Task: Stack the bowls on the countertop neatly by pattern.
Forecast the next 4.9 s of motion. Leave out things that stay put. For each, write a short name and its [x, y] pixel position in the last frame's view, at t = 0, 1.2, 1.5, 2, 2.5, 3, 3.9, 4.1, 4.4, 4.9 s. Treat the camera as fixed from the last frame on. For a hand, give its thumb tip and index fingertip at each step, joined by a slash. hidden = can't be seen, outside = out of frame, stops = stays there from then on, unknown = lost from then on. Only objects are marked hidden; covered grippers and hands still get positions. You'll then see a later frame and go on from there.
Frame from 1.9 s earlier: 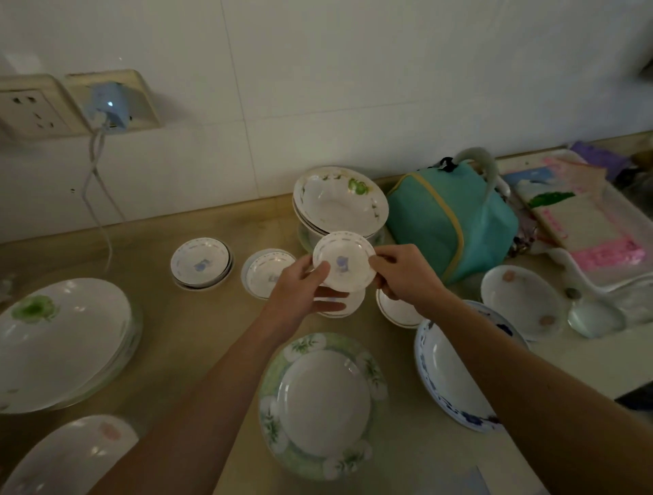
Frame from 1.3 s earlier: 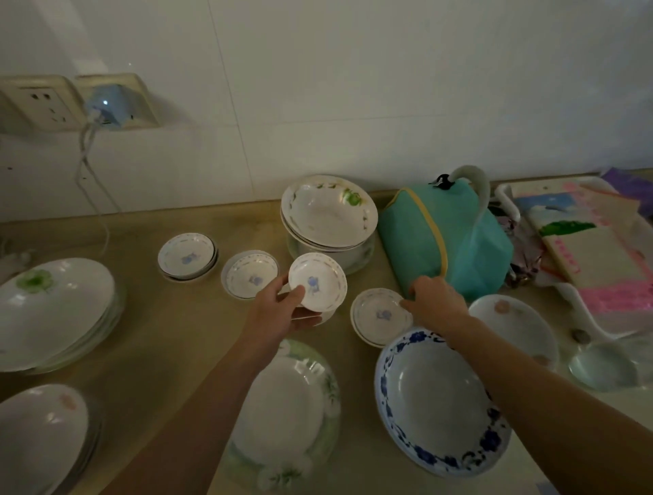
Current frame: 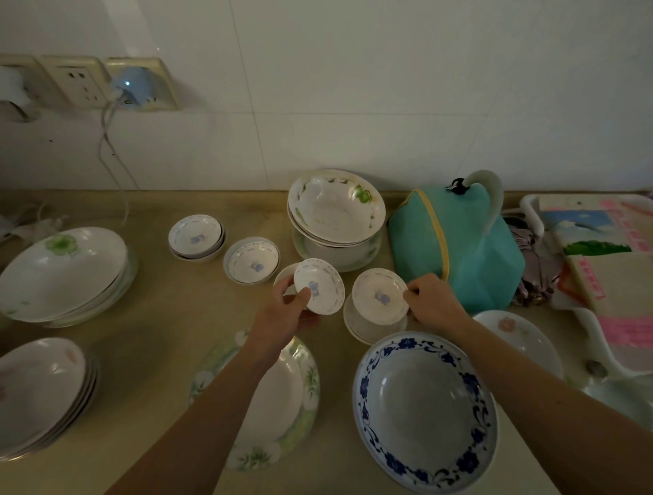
small saucer with blue motif: [380, 296] [314, 279] [316, 282] [307, 285] hidden hidden hidden hidden hidden hidden
small saucer with blue motif: [371, 326] [371, 326] [378, 304] [342, 267] [253, 291] [188, 297] [167, 297] [174, 294] [166, 299] hidden
small saucer with blue motif: [252, 260] [252, 260] [252, 260] [252, 260] [252, 260] [252, 260] [236, 260] [202, 253] [188, 273] [169, 277]
left hand: [309, 287]/[305, 271] [296, 293]/[302, 273] [299, 294]/[302, 276] [300, 290]/[303, 272] [236, 307]/[241, 289] [173, 319]/[184, 294] [159, 316]/[166, 295] [164, 311]/[175, 293] [162, 304]/[177, 289] [130, 294]/[155, 278]
right hand: [413, 295]/[417, 308] [399, 295]/[405, 302] [410, 291]/[411, 301] [377, 273]/[371, 282] [290, 281]/[287, 287] [238, 272]/[237, 283] [241, 256]/[238, 258] [216, 255]/[213, 255] [200, 286]/[199, 287] [165, 294]/[168, 278]

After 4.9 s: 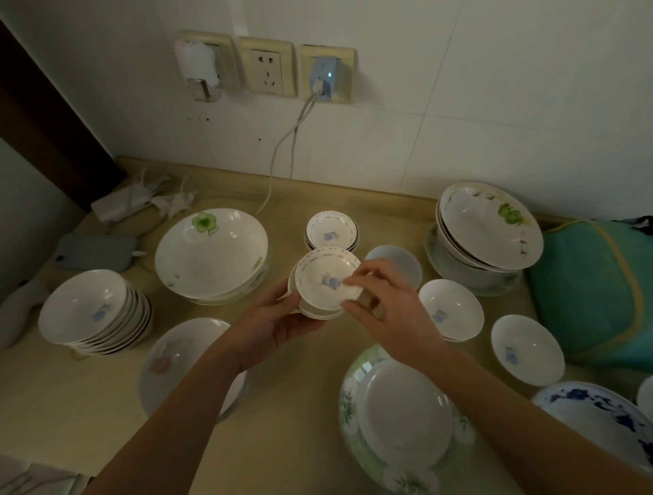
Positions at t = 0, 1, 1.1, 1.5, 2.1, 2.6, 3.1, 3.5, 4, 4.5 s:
small saucer with blue motif: [329, 278] [301, 280] [294, 281] [281, 281] [293, 272] hidden hidden hidden hidden hidden
small saucer with blue motif: [332, 231] [332, 231] [332, 231] [331, 232] [314, 231] [312, 274] [319, 293] [314, 311] [245, 343] [51, 396]
left hand: [302, 292]/[315, 277] [279, 284]/[289, 271] [272, 286]/[283, 271] [259, 285]/[270, 273] [274, 273]/[282, 267] [280, 270]/[297, 270] [284, 284]/[300, 281] [277, 304]/[300, 304] [213, 348]/[228, 331] [21, 419]/[26, 403]
right hand: [345, 300]/[345, 283] [329, 251]/[324, 261] [333, 242]/[334, 236] [333, 251]/[330, 245] [333, 236]/[330, 236] [328, 293]/[326, 295] [347, 271]/[339, 290] [341, 291]/[325, 294] [276, 325]/[265, 319] [212, 343]/[230, 322]

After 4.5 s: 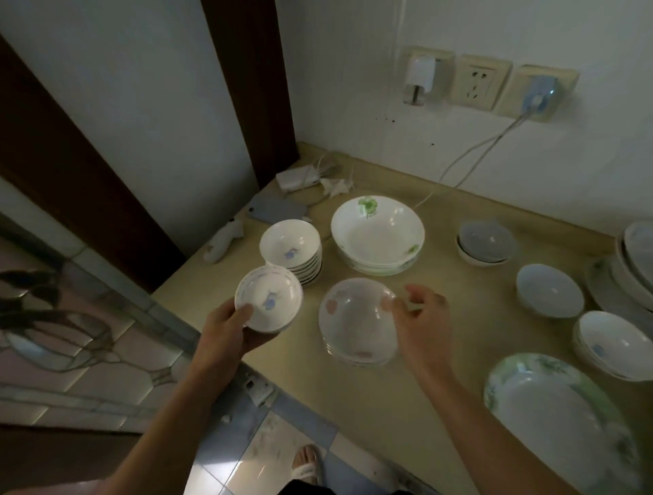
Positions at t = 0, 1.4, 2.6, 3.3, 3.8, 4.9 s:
small saucer with blue motif: [268, 298] [297, 317] [292, 315] stops
stack of pink-flowered dishes: [359, 319] [376, 315] [374, 308] stops
small grey bowl: [486, 240] [486, 240] [486, 240] [482, 239] [478, 252] [215, 251]
small plain white bowl: [480, 261] [480, 261] [480, 261] [484, 263] [486, 278] [233, 276]
left hand: [252, 306]/[259, 296] [280, 312]/[287, 309] [471, 252]/[475, 254] [475, 256]/[468, 245] [469, 271]/[462, 257] [199, 269]/[194, 247]
right hand: [394, 296]/[405, 286] [393, 339]/[400, 336] [621, 349]/[615, 347] [646, 378]/outside [636, 339]/[649, 324] [303, 252]/[330, 224]

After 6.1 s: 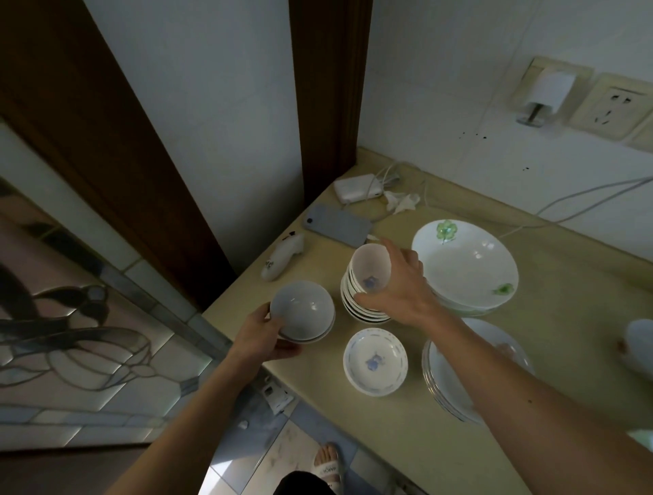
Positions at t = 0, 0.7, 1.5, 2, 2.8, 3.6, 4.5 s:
small grey bowl: [302, 309] [302, 309] [302, 310] [280, 325] hidden hidden hidden
stack of white bowls with blue motif: [373, 268] [367, 272] [381, 246] [298, 296] [298, 304] [299, 303] [293, 303]
left hand: [283, 318]/[282, 303] [281, 318]/[278, 302] [281, 311]/[281, 302] [267, 301]/[277, 299] [272, 304]/[279, 297] [283, 302]/[284, 291] [271, 291]/[281, 292]
right hand: [354, 297]/[381, 239] [353, 304]/[373, 237] [358, 263]/[387, 210] [290, 335]/[294, 256] [288, 301]/[309, 251] [301, 330]/[319, 304] [309, 339]/[322, 288]

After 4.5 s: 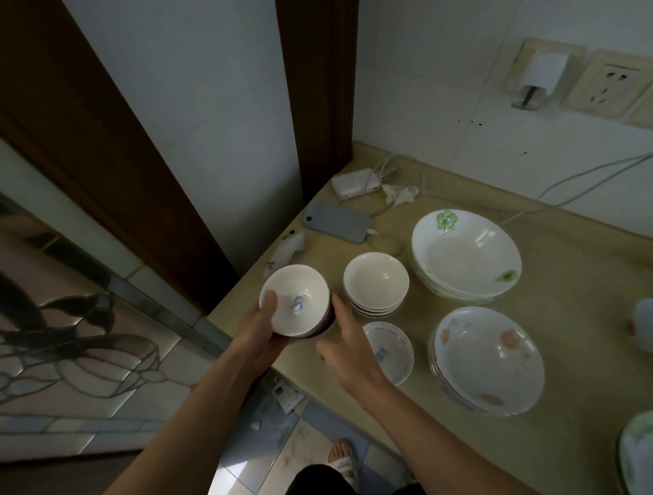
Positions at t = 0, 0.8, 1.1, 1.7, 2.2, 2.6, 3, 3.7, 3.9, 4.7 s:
small plain white bowl: hidden [289, 314] [289, 314] [285, 304] [364, 261] [367, 274] [374, 275] stops
stack of white bowls with blue motif: [296, 300] [260, 289] [228, 289] [218, 294] [246, 285] [263, 292] [263, 299] [298, 306] [300, 303] [306, 301]
left hand: [274, 289]/[284, 291] [234, 278]/[241, 274] [208, 283]/[218, 280] [202, 292]/[214, 291] [231, 283]/[240, 280] [249, 288]/[256, 288] [248, 295]/[254, 291] [280, 286]/[284, 283] [285, 282]/[290, 285] [280, 276]/[292, 284]
right hand: [313, 336]/[324, 284] [291, 331]/[291, 275] [260, 317]/[281, 262] [281, 339]/[287, 279] [340, 297]/[368, 233] [343, 311]/[368, 245] [339, 305]/[365, 242] [315, 325]/[311, 330] [318, 322]/[314, 326] [331, 318]/[331, 328]

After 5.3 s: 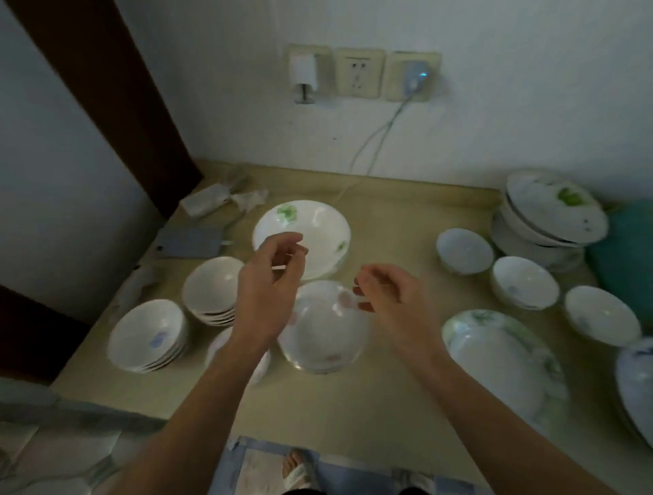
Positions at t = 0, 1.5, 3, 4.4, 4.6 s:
small pale grey bowl: [464, 251] [454, 250] [518, 276] [392, 253] [329, 267]
white bowl with blue motif: [602, 315] outside [593, 291] [464, 278] [385, 301]
nested white bowls with blue motif: [524, 283] [524, 283] [535, 308] hidden hidden
left hand: [296, 252]/[300, 238] [451, 265]/[442, 261] [508, 269]/[506, 260] [382, 267]/[371, 251] [312, 286]/[310, 266]
right hand: [362, 273]/[359, 270] [640, 282]/[626, 279] [562, 268]/[549, 274] [435, 248]/[421, 240] [368, 259]/[359, 250]

